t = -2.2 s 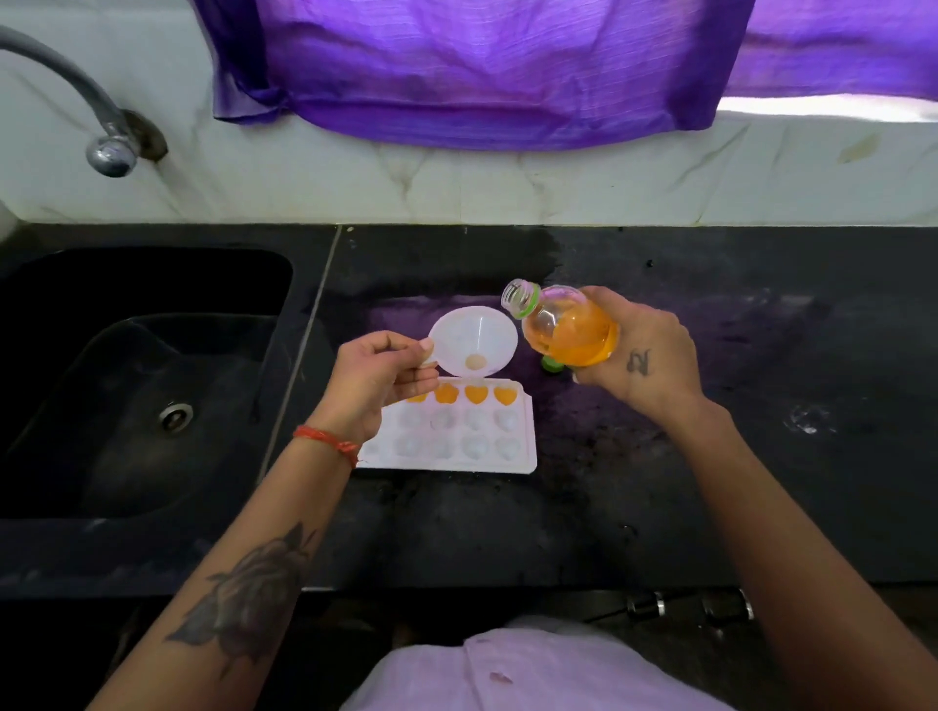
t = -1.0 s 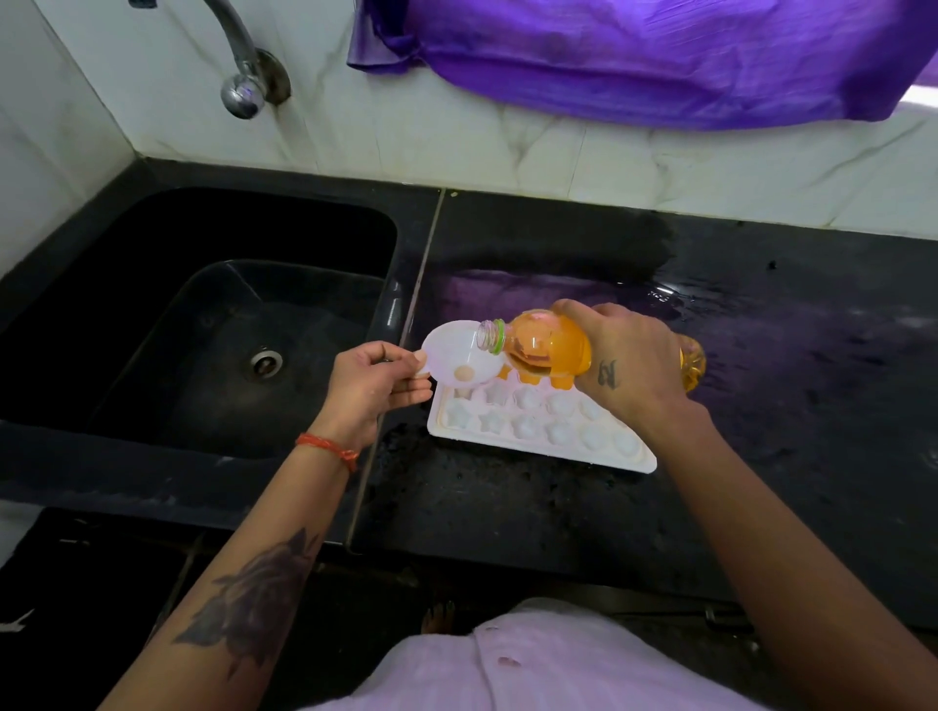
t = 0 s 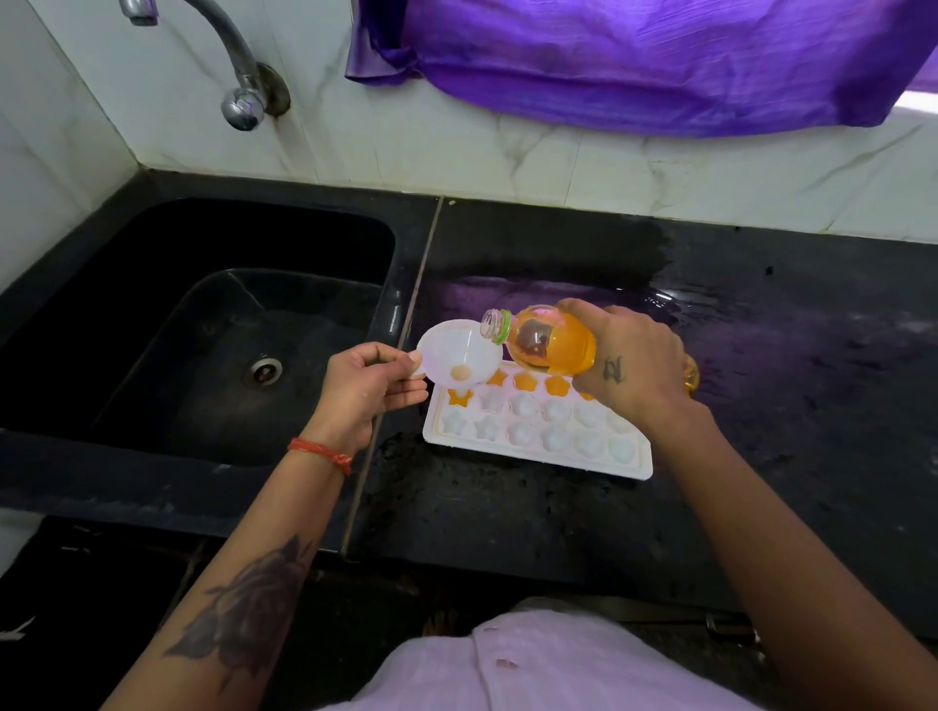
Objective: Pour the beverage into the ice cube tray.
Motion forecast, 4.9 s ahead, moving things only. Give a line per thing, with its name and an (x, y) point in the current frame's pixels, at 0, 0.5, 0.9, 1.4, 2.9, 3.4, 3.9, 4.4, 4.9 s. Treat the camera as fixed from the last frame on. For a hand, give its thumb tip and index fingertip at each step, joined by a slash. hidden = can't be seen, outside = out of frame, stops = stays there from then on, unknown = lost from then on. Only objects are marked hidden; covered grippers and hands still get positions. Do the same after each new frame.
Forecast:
orange drink bottle: (589, 347) (627, 359) (636, 364) (631, 361) (677, 381) (714, 390) (719, 390) (724, 387) (757, 408)
white plastic funnel: (459, 355) (494, 362) (496, 364) (499, 359) (547, 365) (567, 373) (570, 374) (588, 367) (606, 381)
left hand: (419, 360)/(415, 365) (453, 364)/(450, 369) (454, 367)/(453, 372) (455, 360)/(456, 365) (504, 364)/(501, 368) (529, 369)/(523, 376) (531, 370)/(527, 376) (544, 364)/(539, 370) (567, 374)/(561, 381)
right hand: (570, 367)/(560, 299) (598, 363)/(591, 305) (605, 365)/(595, 307) (606, 374)/(603, 309) (640, 383)/(645, 329) (687, 387)/(674, 331) (684, 385)/(679, 324) (696, 395)/(699, 328) (718, 404)/(721, 335)

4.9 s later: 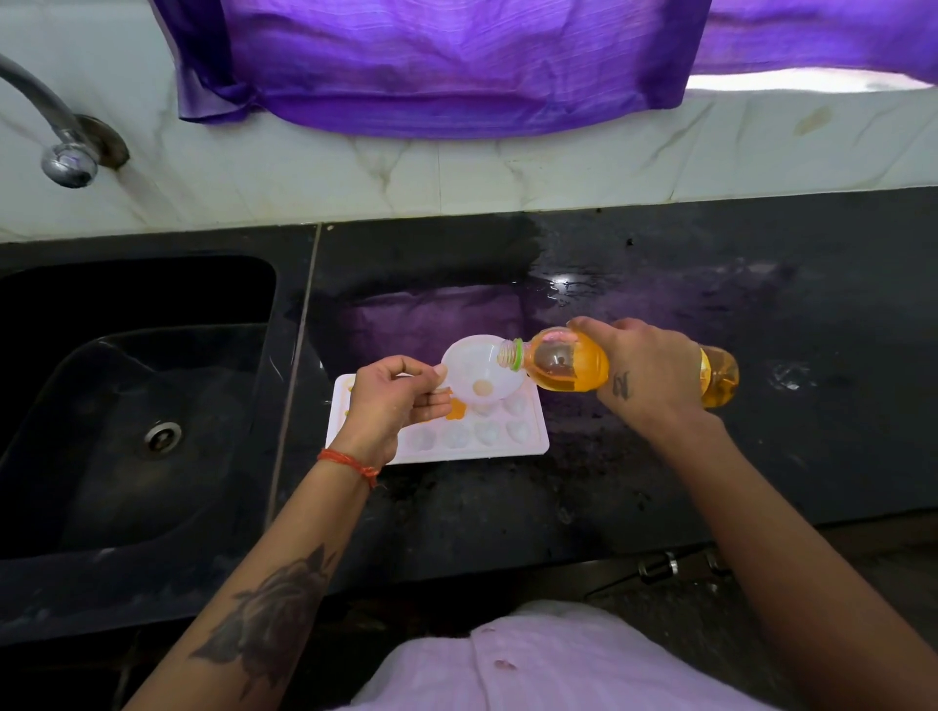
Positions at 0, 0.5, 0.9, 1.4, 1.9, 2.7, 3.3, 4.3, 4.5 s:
orange drink bottle: (616, 365) (620, 365) (620, 364) (650, 369) (650, 365) (526, 359) (445, 373) (471, 369) (467, 367)
white plastic funnel: (482, 369) (485, 369) (494, 365) (519, 369) (521, 368) (409, 364) (331, 411) stops
left hand: (446, 371)/(441, 379) (448, 371)/(443, 378) (456, 368)/(453, 375) (482, 368)/(479, 375) (484, 369)/(482, 374) (366, 374)/(360, 384) (289, 427)/(285, 436) (290, 425)/(289, 430) (289, 421)/(288, 427)
right hand: (586, 369)/(574, 307) (590, 365)/(578, 308) (586, 365)/(585, 314) (619, 369)/(609, 313) (620, 366)/(611, 312) (507, 388)/(498, 310) (439, 401)/(414, 334) (457, 373)/(418, 325) (459, 385)/(421, 326)

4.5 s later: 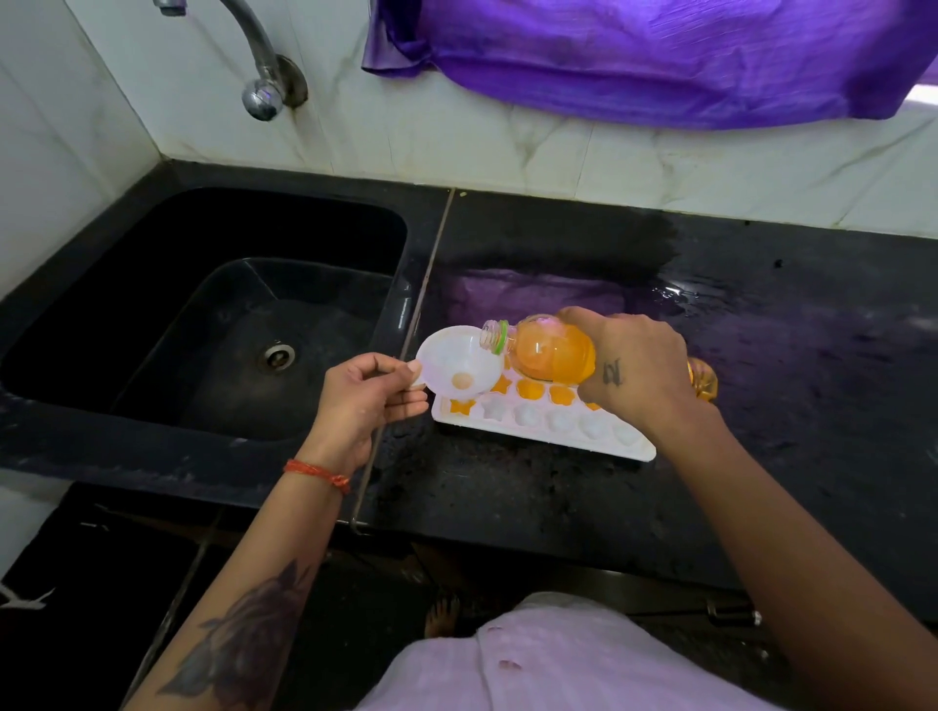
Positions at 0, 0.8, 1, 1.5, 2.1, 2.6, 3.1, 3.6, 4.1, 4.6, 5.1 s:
orange drink bottle: (595, 356) (641, 376) (637, 373) (647, 377) (685, 389) (682, 386) (721, 408) (728, 411) (717, 406) (761, 419) (776, 426)
white plastic funnel: (459, 362) (494, 375) (494, 375) (509, 369) (534, 380) (536, 375) (571, 383) (573, 389) (575, 381) (607, 390) (612, 395)
left hand: (418, 367)/(417, 372) (453, 377)/(450, 381) (452, 375)/(450, 381) (465, 369)/(462, 375) (492, 377)/(487, 385) (494, 373)/(490, 379) (530, 377)/(522, 384) (533, 382)/(524, 389) (534, 377)/(525, 383) (565, 379)/(556, 385) (570, 386)/(561, 391)
right hand: (582, 372)/(558, 305) (608, 371)/(591, 319) (606, 373)/(589, 317) (625, 380)/(607, 320) (640, 380)/(630, 330) (643, 382)/(638, 329) (683, 396)/(674, 341) (694, 401)/(677, 343) (683, 394)/(676, 344) (713, 401)/(716, 350) (732, 409)/(723, 352)

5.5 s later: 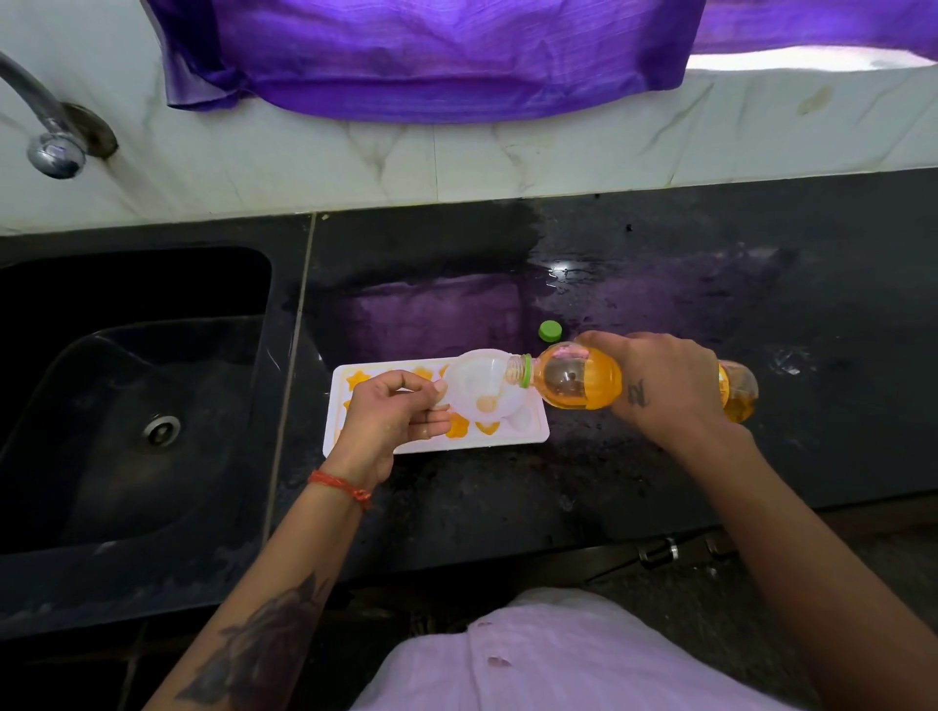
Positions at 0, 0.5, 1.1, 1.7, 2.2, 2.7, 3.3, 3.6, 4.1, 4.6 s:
orange drink bottle: (630, 381) (643, 379) (671, 389) (669, 385) (656, 376) (586, 317) (478, 250) (474, 256) stops
white plastic funnel: (485, 386) (509, 377) (534, 389) (536, 387) (540, 388) (459, 319) (386, 262) (397, 292) (375, 276) (375, 276)
left hand: (445, 388)/(436, 394) (465, 375)/(459, 384) (489, 383)/(482, 392) (489, 383)/(481, 393) (485, 383)/(479, 393) (413, 333)/(414, 337) (360, 292)/(360, 291) (369, 308)/(367, 310) (415, 270)/(382, 228) (494, 256)/(456, 196)
right hand: (590, 376)/(574, 327) (597, 372)/(595, 329) (630, 375)/(616, 323) (626, 374)/(613, 323) (611, 368)/(611, 340) (557, 345)/(565, 264) (441, 261)/(480, 214) (437, 268)/(478, 217) (530, 286)/(530, 246) (540, 319)/(530, 304)

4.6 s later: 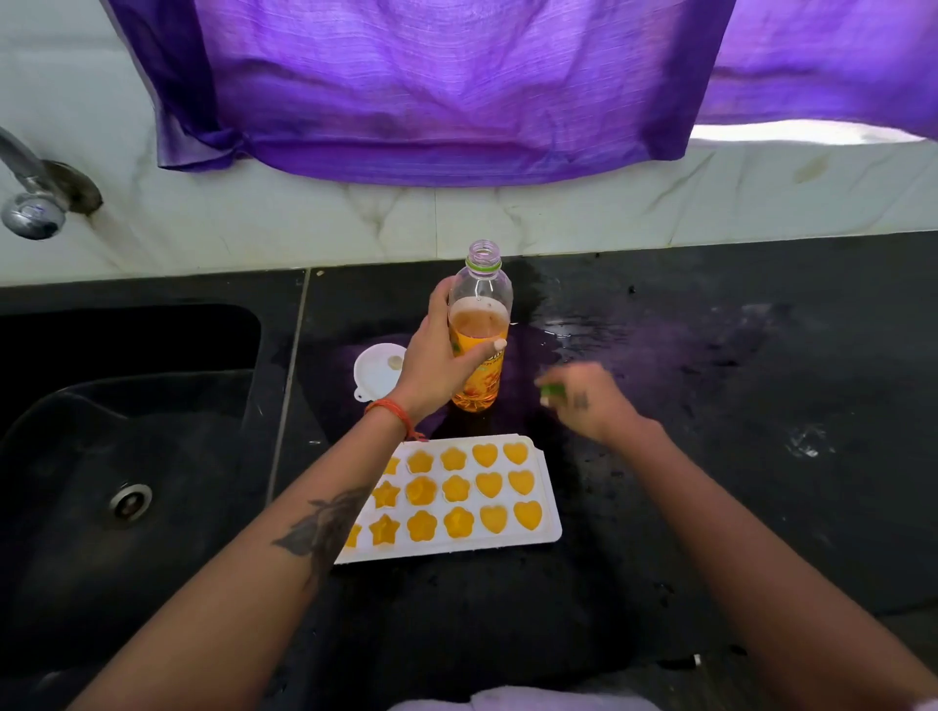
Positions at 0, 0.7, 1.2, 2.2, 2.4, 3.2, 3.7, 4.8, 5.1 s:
green bottle cap: (553, 391) (480, 253) (476, 246) (482, 249) (484, 254) (484, 245) (484, 248) (483, 254) (486, 257)
left hand: (503, 340)/(463, 274) (507, 321)/(462, 261) (507, 323)/(463, 261) (511, 324)/(470, 262) (508, 326)/(469, 262) (514, 321)/(467, 256) (505, 330)/(467, 268) (496, 347)/(473, 283) (494, 354)/(470, 301)
right hand: (548, 397)/(537, 378) (480, 243)/(453, 245) (456, 249)/(483, 236) (450, 258)/(496, 250) (489, 276)/(456, 232) (453, 242)/(506, 240) (460, 243)/(495, 229) (469, 256)/(481, 236) (474, 263)/(487, 250)

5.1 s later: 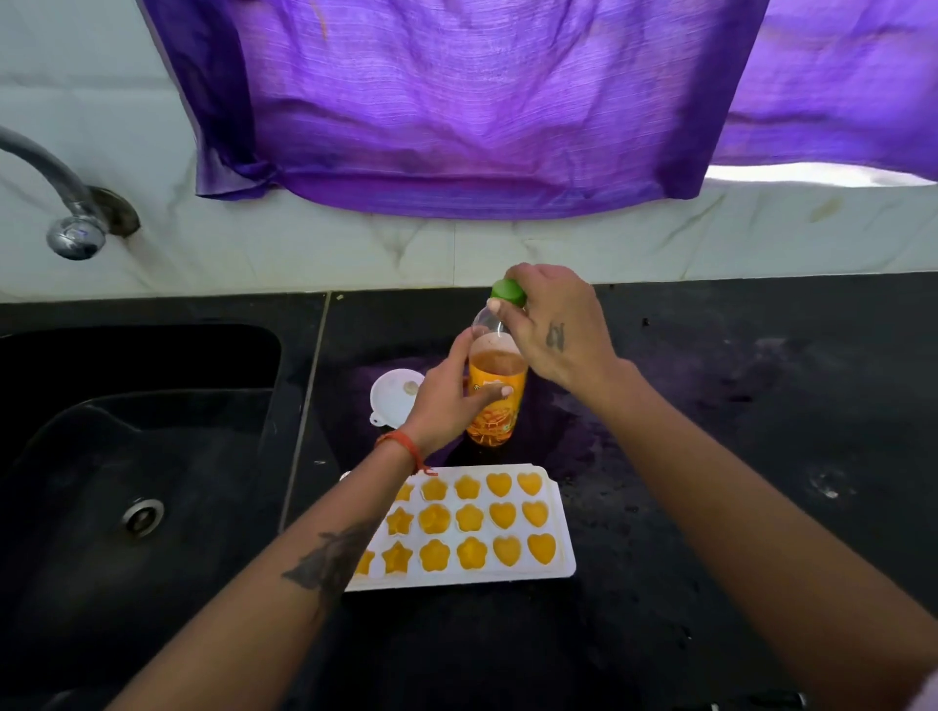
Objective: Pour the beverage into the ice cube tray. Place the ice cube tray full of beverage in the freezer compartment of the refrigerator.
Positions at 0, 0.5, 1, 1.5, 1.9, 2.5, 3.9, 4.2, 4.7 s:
orange drink bottle: (498, 371) (499, 370) (501, 334) (486, 252) (489, 252) (489, 252) (489, 252) (489, 252) hidden
white plastic funnel: (396, 397) (396, 397) (398, 384) (395, 355) (393, 356) (402, 354) (383, 315) (383, 315) hidden
green bottle cap: (509, 292) (510, 293) (514, 256) (490, 183) (495, 183) (495, 183) (495, 183) (495, 183) hidden
left hand: (511, 384)/(489, 331) (413, 364)/(400, 333) (375, 397)/(377, 392) (373, 374)/(375, 371) (374, 372)/(377, 365) (398, 332)/(403, 342) (340, 457)/(330, 437) outside/(162, 700) unknown
right hand: (496, 296)/(508, 283) (471, 403)/(526, 345) (468, 365)/(518, 328) (462, 283)/(502, 252) (459, 305)/(479, 309) (425, 362)/(421, 349) (514, 484)/(522, 451) (453, 519)/(455, 461) outside

